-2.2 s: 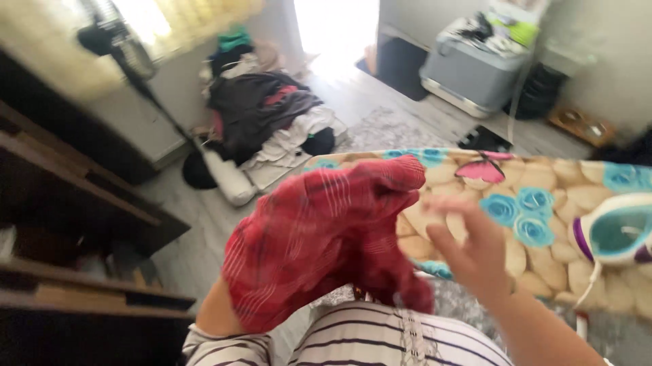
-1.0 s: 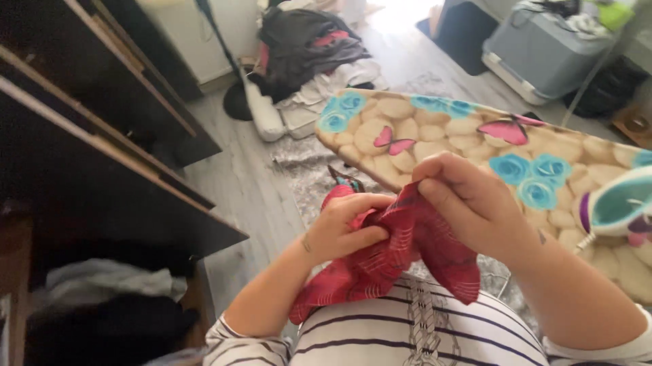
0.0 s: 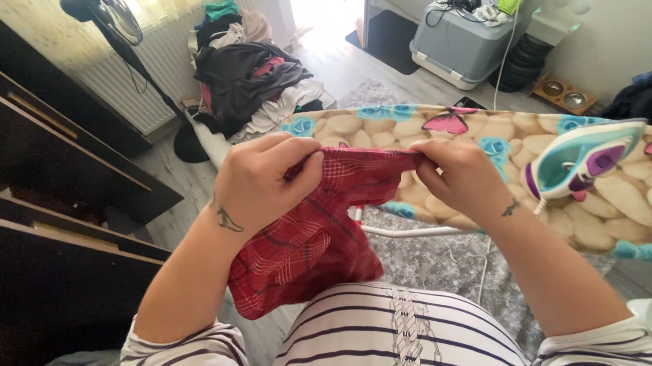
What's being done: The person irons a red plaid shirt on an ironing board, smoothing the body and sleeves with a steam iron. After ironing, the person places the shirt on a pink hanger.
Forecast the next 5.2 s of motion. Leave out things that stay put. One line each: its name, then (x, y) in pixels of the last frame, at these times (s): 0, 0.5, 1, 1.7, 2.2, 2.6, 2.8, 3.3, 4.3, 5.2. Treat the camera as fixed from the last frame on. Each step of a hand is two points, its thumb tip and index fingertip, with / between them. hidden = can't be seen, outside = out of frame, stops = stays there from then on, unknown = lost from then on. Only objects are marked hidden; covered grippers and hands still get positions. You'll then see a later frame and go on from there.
red plaid shirt: (311, 229) (286, 163) (261, 122) (370, 162) (379, 180) (364, 169) (364, 166) (370, 181) (362, 191) (365, 190)
teal, white and purple steam iron: (581, 163) (581, 163) (581, 163) (581, 163) (581, 163) (581, 163) (581, 163) (581, 163) (428, 151) (430, 142)
left hand: (315, 153)/(315, 146) (273, 88)/(273, 86) (231, 97)/(229, 89) (388, 107)/(381, 110) (413, 140)/(406, 137) (452, 160)/(445, 159) (462, 160)/(457, 158) (411, 135)/(406, 134) (384, 137)/(380, 141) (383, 136)/(379, 140)
right hand: (420, 161)/(413, 148) (366, 149)/(383, 112) (359, 124)/(358, 116) (464, 137)/(464, 138) (437, 195)/(443, 193) (424, 202)/(424, 206) (433, 200)/(439, 207) (535, 222)/(575, 229) (426, 139)/(422, 154) (431, 120)/(422, 137)

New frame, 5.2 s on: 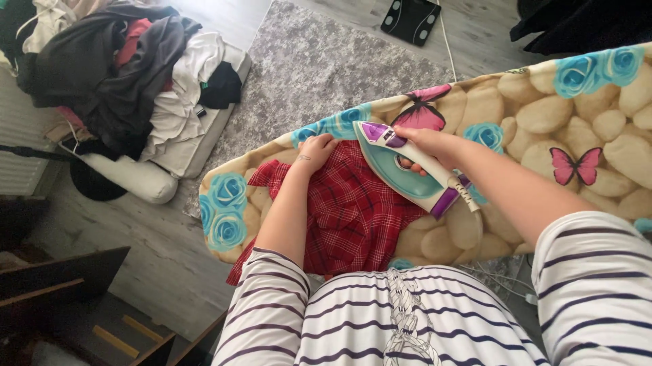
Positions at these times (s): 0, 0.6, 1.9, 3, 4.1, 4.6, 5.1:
red plaid shirt: (346, 213) (349, 210) (350, 205) (348, 220) hidden outside outside
teal, white and purple steam iron: (407, 168) (440, 184) (490, 187) (603, 192) stops
left hand: (338, 141)/(335, 143) (338, 142)/(336, 144) (336, 143)/(333, 143) (263, 228)/(259, 224) (268, 318)/(264, 309) outside outside/(586, 346)
right hand: (396, 130)/(394, 155) (435, 149)/(432, 172) (477, 153)/(477, 175) (518, 240)/(549, 233) unknown

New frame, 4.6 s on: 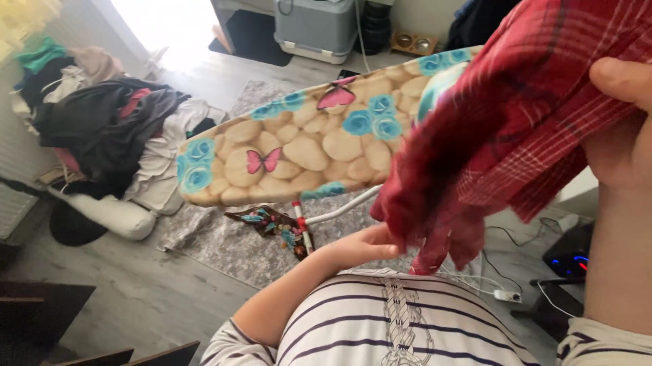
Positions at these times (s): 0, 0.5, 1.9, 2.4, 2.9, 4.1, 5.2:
red plaid shirt: (514, 127) (565, 172) (393, 191) (322, 154) (312, 137) (321, 134) (311, 165)
teal, white and purple steam iron: (438, 94) (438, 94) (438, 94) (438, 94) (438, 94) (438, 94) (323, 129)
left hand: (395, 245)/(413, 227) (393, 179)/(411, 172) (255, 200)/(263, 192) (262, 146)/(245, 131) (279, 163)/(271, 160) (292, 165)/(287, 150) (265, 146)/(257, 145)
right hand: (596, 86)/(591, 51) outside (487, 146)/(504, 141) (347, 109)/(358, 89) (263, 139)/(264, 134) (259, 123)/(258, 110) (355, 121)/(354, 139)

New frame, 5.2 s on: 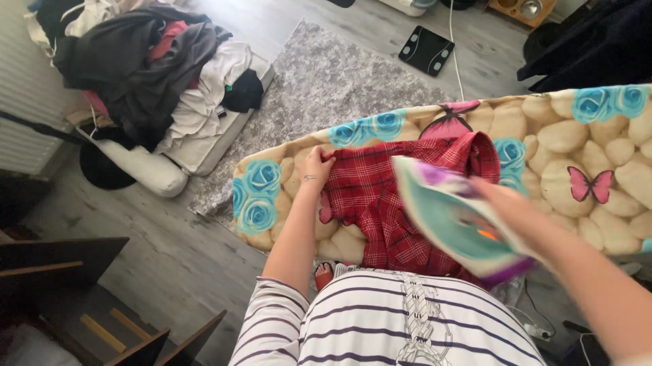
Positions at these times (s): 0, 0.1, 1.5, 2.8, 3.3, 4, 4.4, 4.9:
red plaid shirt: (397, 208) (404, 217) (406, 206) (408, 203) (408, 203) (408, 203) (408, 203) (437, 208)
teal, white and purple steam iron: (458, 222) (426, 200) (348, 184) (354, 145) (364, 185) (320, 181) (587, 248) outside
left hand: (334, 157)/(325, 154) (333, 153)/(324, 153) (340, 215)/(339, 223) (261, 227)/(260, 227) (248, 248)/(247, 248) (253, 244)/(252, 242) (338, 211)/(335, 208) (478, 142)/(490, 120)
right hand: (484, 184)/(473, 203) (425, 163)/(427, 191) (327, 165)/(341, 186) (334, 115)/(344, 137) (345, 172)/(358, 186) (302, 167)/(310, 166) outside/(610, 226) outside

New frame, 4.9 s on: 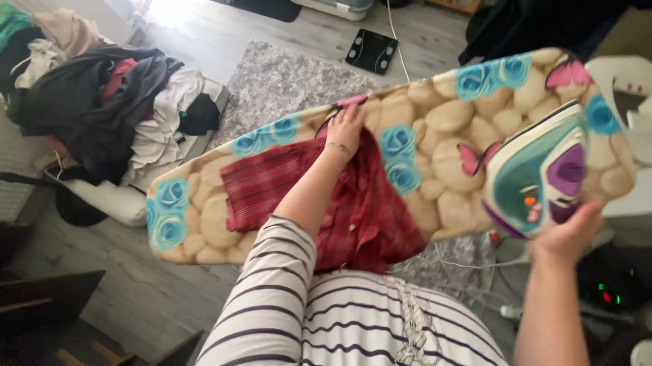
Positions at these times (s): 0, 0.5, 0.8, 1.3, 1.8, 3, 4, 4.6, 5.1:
red plaid shirt: (341, 203) (319, 225) (303, 251) outside outside (319, 331) (326, 235) (309, 244) (301, 244)
teal, white and purple steam iron: (538, 173) (482, 163) (461, 163) (461, 163) (461, 163) (461, 163) (479, 175) (356, 186) (340, 196)
left hand: (358, 134)/(362, 111) (299, 172)/(301, 160) (275, 214)/(275, 201) outside outside (195, 335)/(200, 328) (241, 212)/(236, 209) stops
right hand: (604, 205)/(562, 192) (515, 186)/(482, 167) (526, 200)/(527, 192) outside outside (431, 291)/(428, 285) (467, 187)/(496, 178) (354, 200)/(354, 177) (326, 183)/(333, 194)

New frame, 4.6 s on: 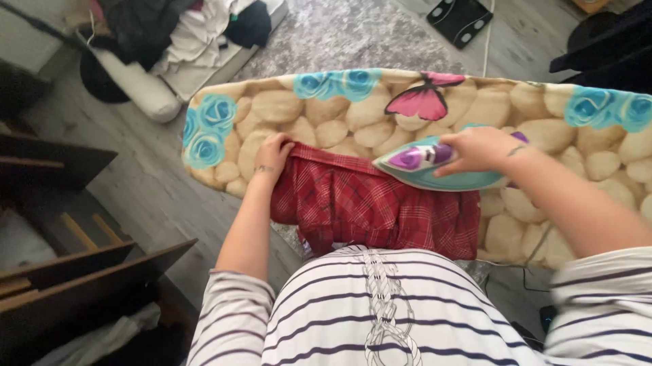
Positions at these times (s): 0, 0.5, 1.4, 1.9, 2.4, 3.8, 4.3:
red plaid shirt: (372, 206) (362, 204) (372, 187) (372, 187) (405, 195) (476, 288) outside
teal, white and purple steam iron: (448, 163) (423, 167) (333, 130) (421, 142) (510, 167) (638, 128) hidden
left hand: (292, 143)/(289, 140) (296, 142)/(289, 139) (239, 140)/(226, 127) (286, 135)/(278, 121) (391, 159)/(396, 146) (439, 254)/(437, 251) outside
right hand: (437, 177)/(443, 151) (411, 148)/(412, 161) (304, 109)/(324, 126) (402, 119)/(407, 135) (502, 137)/(497, 153) (536, 338)/(529, 331) outside

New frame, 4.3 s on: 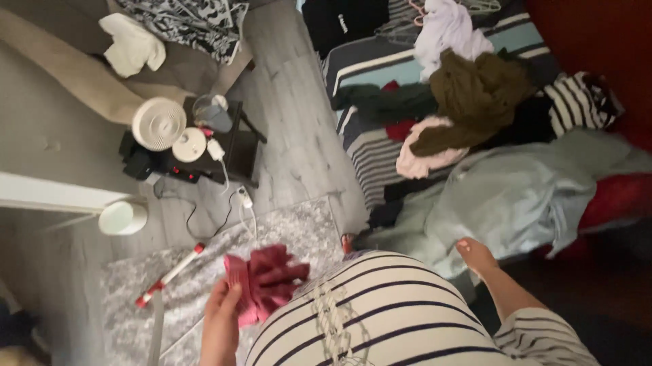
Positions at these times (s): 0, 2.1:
red plaid shirt: (263, 283) (340, 127)
left hand: (237, 293)/(245, 281) (310, 162)/(306, 161)
right hand: (458, 245)/(461, 244) (535, 47)/(537, 44)

